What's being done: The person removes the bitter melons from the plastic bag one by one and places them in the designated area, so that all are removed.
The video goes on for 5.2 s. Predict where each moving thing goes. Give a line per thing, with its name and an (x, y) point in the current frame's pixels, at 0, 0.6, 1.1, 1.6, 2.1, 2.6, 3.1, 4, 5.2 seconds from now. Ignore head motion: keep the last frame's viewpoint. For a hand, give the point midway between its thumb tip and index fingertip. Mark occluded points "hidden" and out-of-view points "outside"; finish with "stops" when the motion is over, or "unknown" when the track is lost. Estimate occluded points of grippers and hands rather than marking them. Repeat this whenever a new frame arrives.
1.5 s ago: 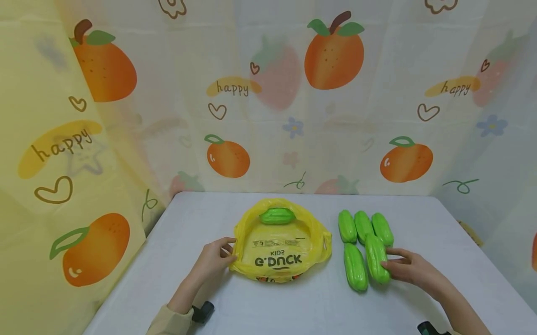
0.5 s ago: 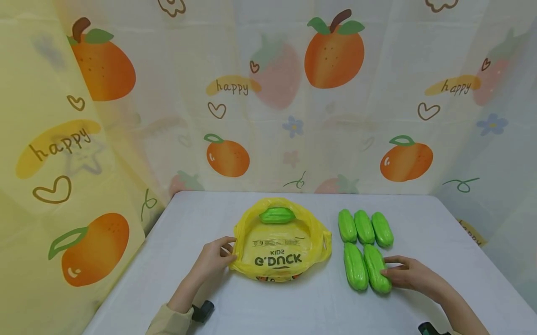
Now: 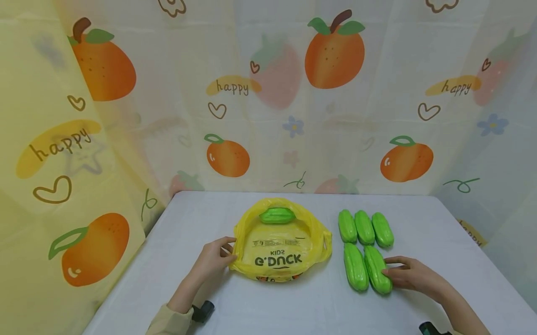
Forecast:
right hand: (378, 266) (382, 262) (381, 244) (361, 234) (339, 225) (317, 220) (299, 220) (283, 218) (273, 211)

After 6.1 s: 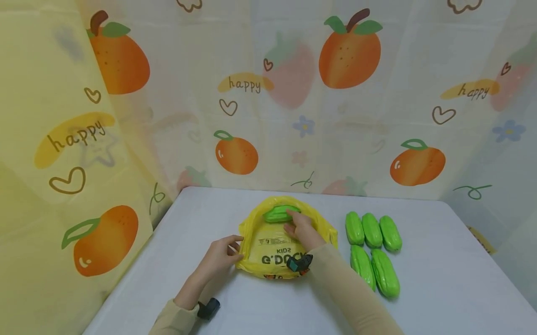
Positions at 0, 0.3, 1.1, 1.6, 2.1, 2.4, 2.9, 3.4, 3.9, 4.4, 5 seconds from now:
green bitter melon: (281, 214) (281, 214) (278, 216) (276, 217) (275, 219) (276, 219) (278, 220) (281, 221) (291, 224) (302, 228) (321, 233)
right hand: (284, 212) (283, 211) (279, 215) (280, 215) (280, 214) (280, 211) (283, 208) (285, 207) (292, 209) (302, 213) (319, 215)

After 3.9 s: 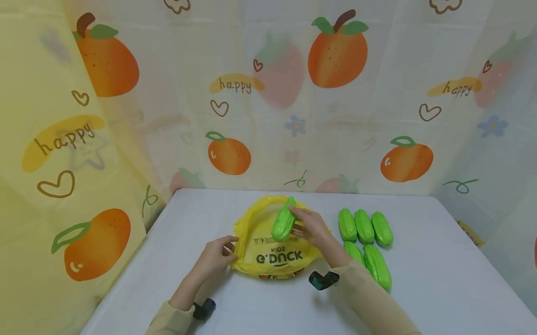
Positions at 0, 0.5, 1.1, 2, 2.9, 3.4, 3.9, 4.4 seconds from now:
green bitter melon: (284, 222) (295, 226) (314, 230) (346, 232) (377, 244) (391, 252) (403, 265) (402, 272)
right hand: (285, 208) (295, 211) (312, 213) (342, 215) (373, 224) (386, 230) (395, 243) (393, 250)

